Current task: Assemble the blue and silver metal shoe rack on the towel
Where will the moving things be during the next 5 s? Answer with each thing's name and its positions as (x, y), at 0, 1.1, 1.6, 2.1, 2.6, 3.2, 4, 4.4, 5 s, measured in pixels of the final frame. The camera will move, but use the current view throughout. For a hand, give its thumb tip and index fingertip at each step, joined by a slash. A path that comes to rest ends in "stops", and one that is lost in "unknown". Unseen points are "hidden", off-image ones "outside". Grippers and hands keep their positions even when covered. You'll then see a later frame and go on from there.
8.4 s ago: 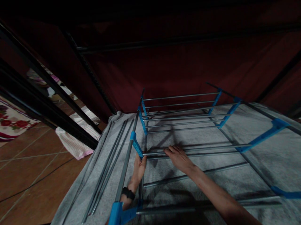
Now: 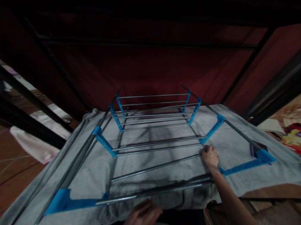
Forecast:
right hand: (204, 150)/(206, 147) (204, 149)/(204, 143) (204, 149)/(204, 143) (203, 150)/(203, 143) (203, 149)/(202, 143) (204, 150)/(202, 143) (209, 157)/(202, 150) (207, 156)/(202, 151) (204, 152)/(203, 147)

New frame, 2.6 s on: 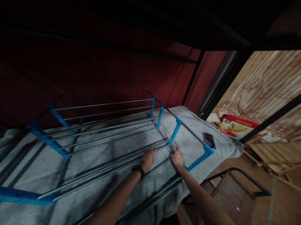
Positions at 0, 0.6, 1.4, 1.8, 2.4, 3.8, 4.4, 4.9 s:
blue and silver shoe rack: (130, 141) (130, 139) (129, 139) (130, 140) (123, 143) (129, 144) (126, 142) (124, 142)
silver metal rod: (131, 162) (129, 161) (129, 161) (130, 162) (118, 165) stops
silver metal rod: (146, 175) (146, 175) (146, 175) (146, 175) (146, 175) (133, 185) (131, 187) (130, 176)
left hand: (152, 156)/(158, 150) (151, 155)/(155, 153) (153, 154)/(156, 152) (153, 153)/(156, 152) (152, 157)/(157, 152) (134, 193)/(137, 189) (139, 185)/(145, 179) (135, 174)/(139, 170)
right hand: (173, 152)/(172, 146) (173, 152)/(171, 146) (177, 158)/(172, 153) (176, 158)/(172, 154) (173, 154)/(172, 150) (174, 156)/(172, 152) (172, 157)/(169, 155) unknown

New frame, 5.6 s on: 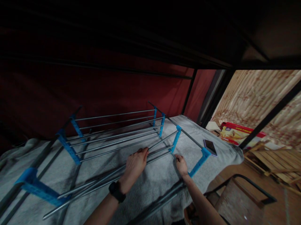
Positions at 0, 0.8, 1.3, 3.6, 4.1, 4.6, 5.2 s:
blue and silver shoe rack: (128, 149) (128, 148) (128, 151) hidden (123, 148) (121, 148) (119, 149)
silver metal rod: (134, 159) (130, 152) (128, 152) (143, 145) (141, 147) (141, 147) (139, 152)
left hand: (147, 153)/(148, 150) (143, 149)/(148, 144) (144, 148)/(149, 142) unknown
right hand: (177, 160)/(175, 156) (177, 161)/(174, 156) (176, 161)/(174, 157) (147, 149)/(145, 143) (130, 156)/(127, 150) (124, 157)/(121, 154) (123, 160)/(119, 156)

